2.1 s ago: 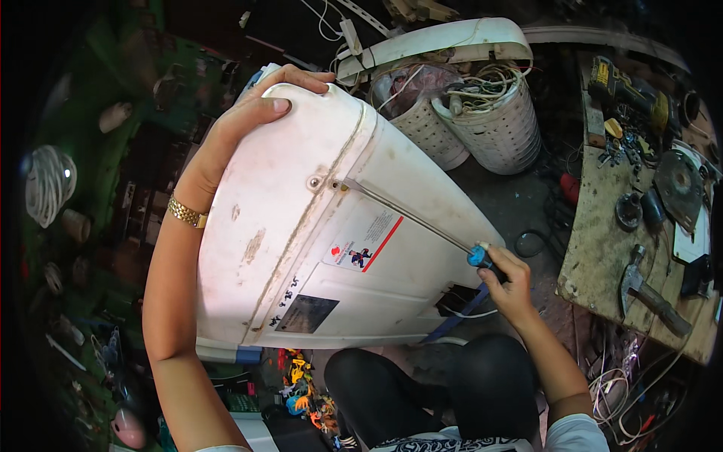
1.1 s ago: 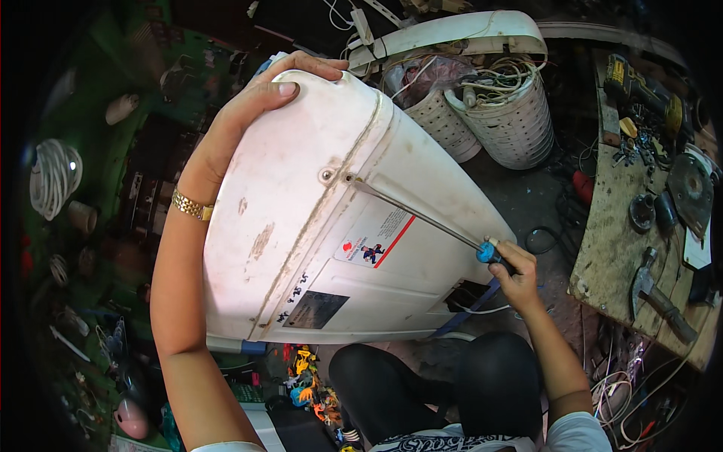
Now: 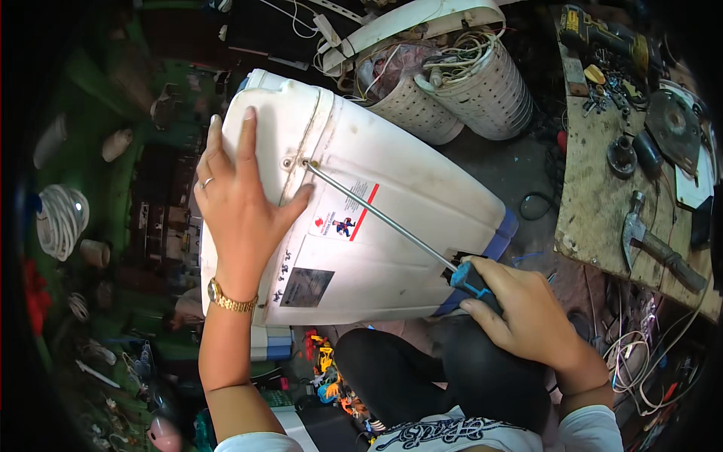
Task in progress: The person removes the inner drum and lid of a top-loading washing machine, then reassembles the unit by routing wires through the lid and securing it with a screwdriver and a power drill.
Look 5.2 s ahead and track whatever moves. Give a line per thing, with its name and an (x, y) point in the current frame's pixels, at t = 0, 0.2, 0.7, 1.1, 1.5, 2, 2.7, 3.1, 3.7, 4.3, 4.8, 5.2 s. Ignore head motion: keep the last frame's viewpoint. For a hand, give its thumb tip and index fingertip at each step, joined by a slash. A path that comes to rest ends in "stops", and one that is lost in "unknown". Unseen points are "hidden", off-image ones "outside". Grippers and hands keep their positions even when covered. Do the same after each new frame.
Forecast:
long screwdriver with blue and black handle: (407, 235) (408, 242) (423, 227) (418, 126) (434, 156) (530, 258) (536, 267) (540, 272) stops
white and blue washing machine lid: (260, 181) (259, 181) (262, 191) (264, 203) (271, 198) (276, 199) (299, 182) (217, 162) (212, 184) (190, 192) (190, 193) (236, 213)
white washing machine body: (390, 232) (394, 229) (391, 232) (387, 244) (397, 239) (386, 255) (381, 245) stops
left hand: (294, 186)/(249, 111) (296, 178)/(255, 107) (304, 178)/(251, 114) (314, 174)/(249, 114) (320, 160)/(287, 101) (231, 250)/(177, 217) (223, 290)/(217, 269) (166, 276)/(170, 260) (163, 280)/(149, 270) (157, 233)/(110, 205) (169, 240)/(108, 215) (227, 296)/(140, 281)
right hand: (468, 310)/(473, 266) (471, 311)/(471, 263) (492, 278)/(490, 244) (459, 208)/(457, 179) (460, 217)/(458, 201) (557, 316)/(564, 301) (270, 88)/(284, 60) (158, 175)/(143, 99) (179, 215)/(127, 179) (155, 218)/(108, 188) (164, 213)/(111, 180) (218, 255)/(145, 167)

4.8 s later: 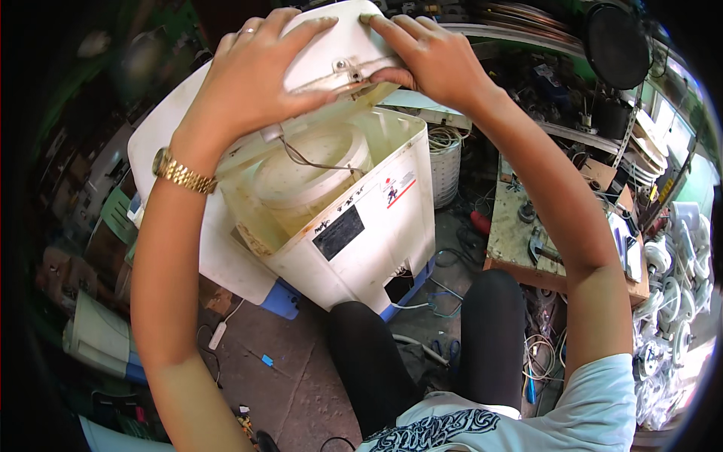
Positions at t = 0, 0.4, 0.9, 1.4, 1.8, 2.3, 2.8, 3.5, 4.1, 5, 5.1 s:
white and blue washing machine lid: (254, 96) (308, 138) (347, 184) (328, 192) (320, 204) (337, 195) (338, 186) (406, 149) stops
left hand: (306, 95)/(323, 18) (319, 180)/(329, 79) (358, 226)/(363, 173) (386, 205)/(394, 186) (384, 208)/(392, 194) (359, 200)/(388, 190) (354, 188)/(377, 181) (395, 225)/(403, 202) (393, 275)/(390, 267) (416, 280)/(419, 268) (430, 287)/(434, 276)
right hand: (371, 78)/(369, 19) (405, 133)/(426, 61) (420, 186)/(446, 122) (407, 194)/(434, 135) (404, 197)/(434, 138) (407, 192)/(431, 140) (535, 300)/(541, 288) (473, 318)/(474, 310) (465, 249)/(474, 245) (448, 294)/(449, 287) (447, 306)/(448, 299)

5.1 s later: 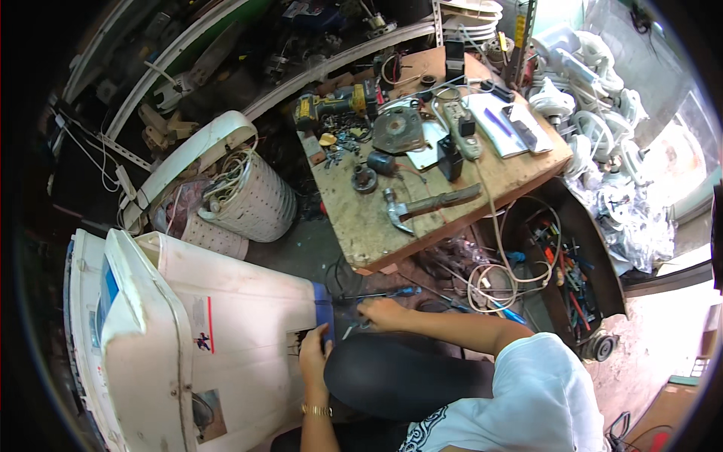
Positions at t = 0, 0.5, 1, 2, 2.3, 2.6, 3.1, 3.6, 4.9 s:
black power plug with cord: (359, 320) (413, 284) (412, 284) (410, 283) (406, 245) (491, 181) (484, 111) (473, 122) (472, 131)
small black charger adapter: (467, 127) (467, 127) (467, 123) (450, 99) stops
left hand: (331, 337)/(327, 323) (404, 311)/(403, 298) (380, 328)/(376, 318) (399, 302)/(400, 297) (404, 265)/(415, 257) (494, 217)/(495, 200) (439, 279)/(451, 261) (424, 299)/(434, 279) (370, 226)/(365, 231)
right hand: (369, 321)/(364, 312) (471, 137)/(480, 113) (468, 134)/(467, 117) (452, 108)/(453, 95) (459, 119)/(462, 104) (496, 197)/(490, 179) (484, 113)/(480, 103) (475, 125)/(469, 116) (483, 135)/(473, 127)

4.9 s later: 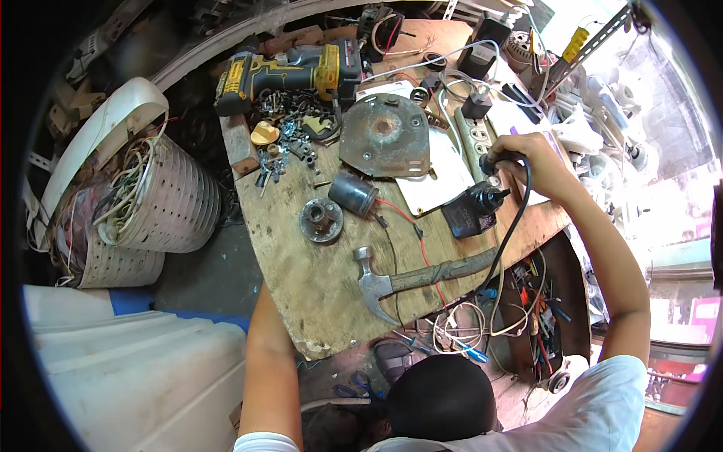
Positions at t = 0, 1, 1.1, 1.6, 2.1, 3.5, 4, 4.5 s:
red corded power drill: hidden (231, 312) (231, 350) outside outside outside outside outside
black power plug with cord: (495, 160) hidden hidden (569, 309) stops
left hand: (311, 235)/(304, 238) (271, 344)/(248, 321) (282, 378)/(257, 348) outside outside unknown
right hand: (506, 168)/(497, 155) (535, 433)/(541, 417) outside/(449, 445) outside outside outside outside outside

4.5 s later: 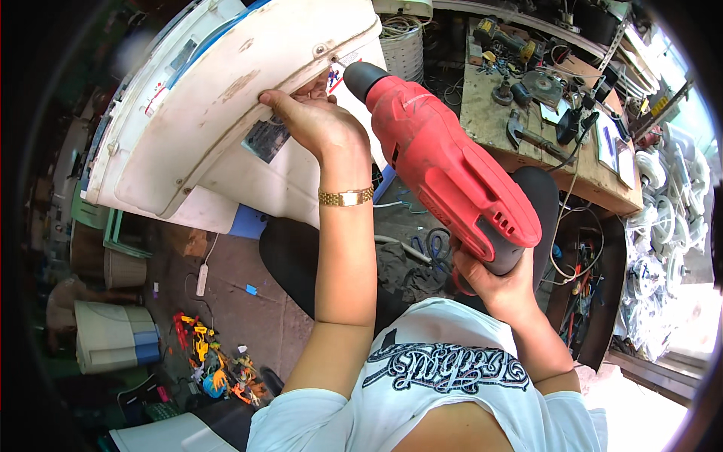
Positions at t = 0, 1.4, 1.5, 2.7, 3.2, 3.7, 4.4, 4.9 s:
red corded power drill: (446, 167) (540, 152) (539, 151) (533, 137) (527, 130) (531, 132) (525, 131) (521, 130)
right hand: (456, 265)/(478, 193) (460, 257)/(483, 179) (460, 257)/(482, 179) (463, 253)/(485, 176) (465, 251)/(484, 175) stops

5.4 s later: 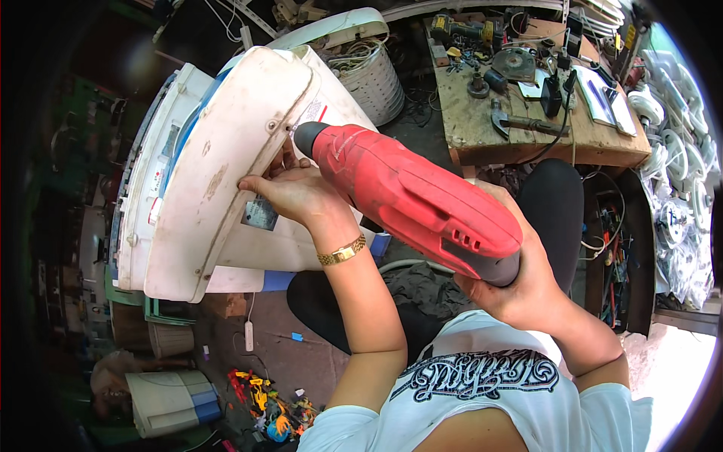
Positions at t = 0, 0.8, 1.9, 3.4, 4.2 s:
white and blue washing machine lid: (215, 175) (218, 169) (225, 162) (222, 171) (222, 176)
red corded power drill: (412, 199) (474, 127) (461, 113) stops
long screwdriver with blue and black handle: hidden hidden (497, 217) (509, 230) (448, 188)
left hand: (237, 183)/(256, 142) (232, 176)/(261, 146) (243, 175)/(262, 149) (261, 156)/(272, 144) (253, 143)/(276, 132)
right hand: (461, 278)/(457, 190) (500, 203)/(507, 135) (492, 138)/(467, 109) (517, 247)/(523, 236) (504, 274)/(503, 208)

